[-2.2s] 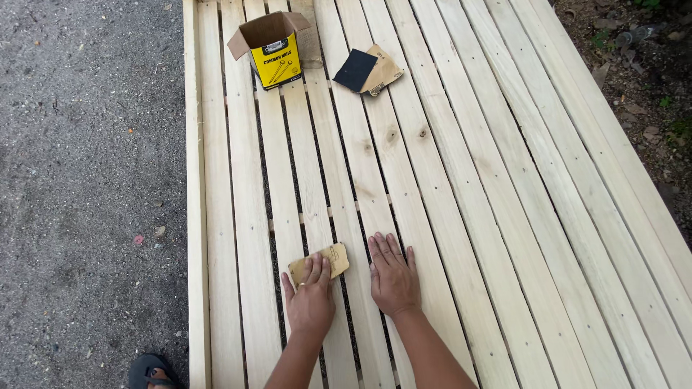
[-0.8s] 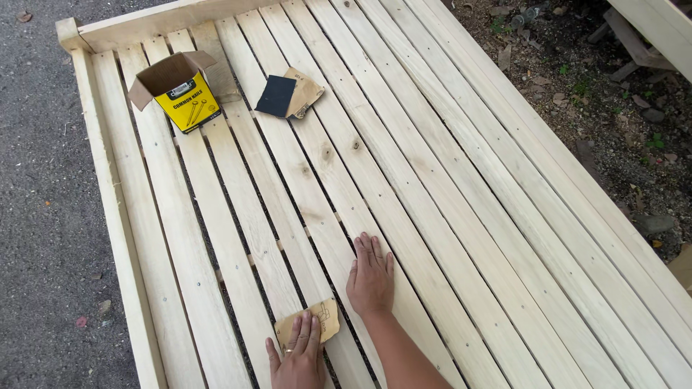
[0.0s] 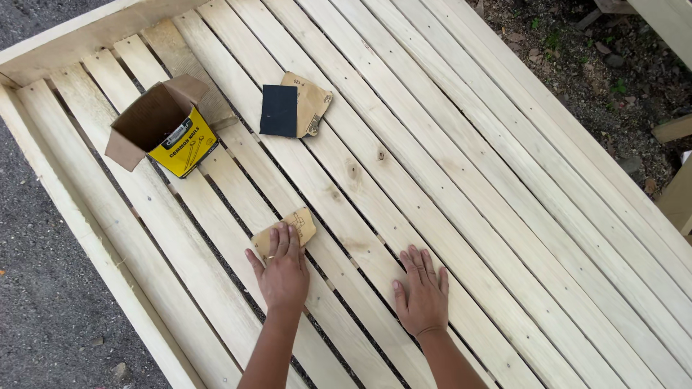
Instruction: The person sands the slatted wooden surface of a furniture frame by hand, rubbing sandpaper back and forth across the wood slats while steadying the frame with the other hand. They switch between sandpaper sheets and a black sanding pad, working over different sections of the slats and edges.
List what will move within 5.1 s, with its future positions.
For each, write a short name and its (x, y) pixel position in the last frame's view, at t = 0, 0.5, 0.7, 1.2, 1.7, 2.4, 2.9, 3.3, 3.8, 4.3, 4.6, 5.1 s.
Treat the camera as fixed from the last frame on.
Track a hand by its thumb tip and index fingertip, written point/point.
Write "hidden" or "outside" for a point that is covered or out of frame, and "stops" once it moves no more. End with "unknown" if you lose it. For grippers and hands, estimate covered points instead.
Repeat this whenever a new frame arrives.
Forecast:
worn sandpaper piece, tan back and black grit: (284, 233) (281, 215) (309, 211) (299, 169) (177, 150) (176, 191) (92, 184) (129, 190) (325, 331) outside (375, 377) (380, 319)
yellow cardboard nail box: (168, 130) (168, 130) (168, 130) (168, 130) (168, 130) (150, 160) (81, 167) (125, 185) (316, 350) outside outside outside
stack of black and tan sandpaper sheets: (294, 108) (294, 108) (294, 108) (294, 108) (279, 97) (235, 88) (176, 125) (207, 167) outside outside outside outside
scrap wood block: (192, 73) (192, 73) (192, 73) (192, 73) (192, 73) (192, 73) (189, 99) (213, 136) outside outside outside outside
left hand: (300, 250)/(291, 226) (288, 240)/(293, 217) (316, 234)/(317, 212) (295, 195)/(311, 180) (156, 148)/(160, 152) (159, 192)/(160, 196) (73, 190)/(75, 191) (115, 192)/(121, 192) (309, 324)/(299, 332) (377, 382)/(370, 386) (360, 376)/(359, 383) (245, 263)/(249, 254)
right hand: (397, 281)/(403, 252) (395, 295)/(398, 266) (394, 301)/(397, 271) (408, 310)/(424, 284) (275, 140)/(324, 140) (259, 128)/(274, 127) (199, 169)/(233, 142) (221, 204)/(246, 193) outside outside outside (375, 328)/(381, 319)

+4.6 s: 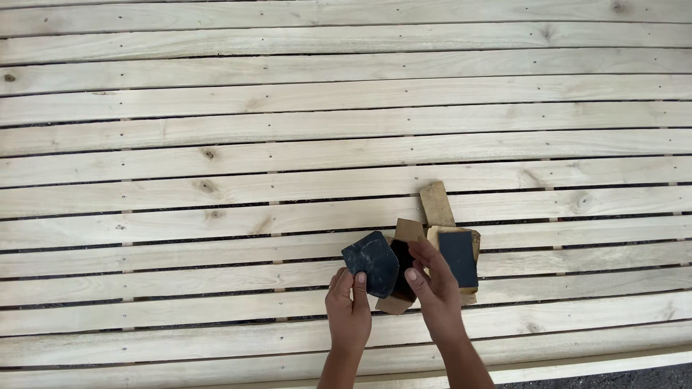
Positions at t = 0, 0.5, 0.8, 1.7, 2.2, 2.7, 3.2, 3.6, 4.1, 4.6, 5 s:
worn sandpaper piece, tan back and black grit: (371, 263) (351, 226) (260, 274) (287, 224) (280, 223) (254, 249) (263, 245) (228, 249) (239, 248) (240, 249) (232, 250)
left hand: (361, 272)/(367, 274) (245, 293)/(242, 286) (132, 377)/outside (215, 290)/(183, 280) (205, 288)/(171, 278) (206, 289)/(172, 278) (211, 288)/(178, 276) stops
right hand: (412, 267)/(419, 241) (354, 234)/(351, 225) (255, 287)/(250, 260) (293, 221)/(295, 227) (288, 228)/(295, 228) (274, 251)/(257, 246) (268, 247)/(255, 242) (242, 255)/(229, 250) (242, 243)/(226, 245) (239, 247)/(228, 246) (236, 246)/(225, 247)

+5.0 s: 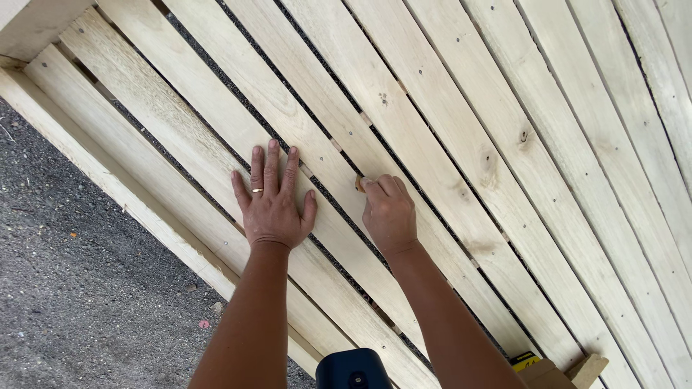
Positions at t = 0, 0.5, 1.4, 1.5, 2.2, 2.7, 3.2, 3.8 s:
worn sandpaper piece, tan back and black grit: (360, 185) (341, 166) (365, 181) (361, 175) (357, 173) (355, 169) (368, 184) (365, 184)

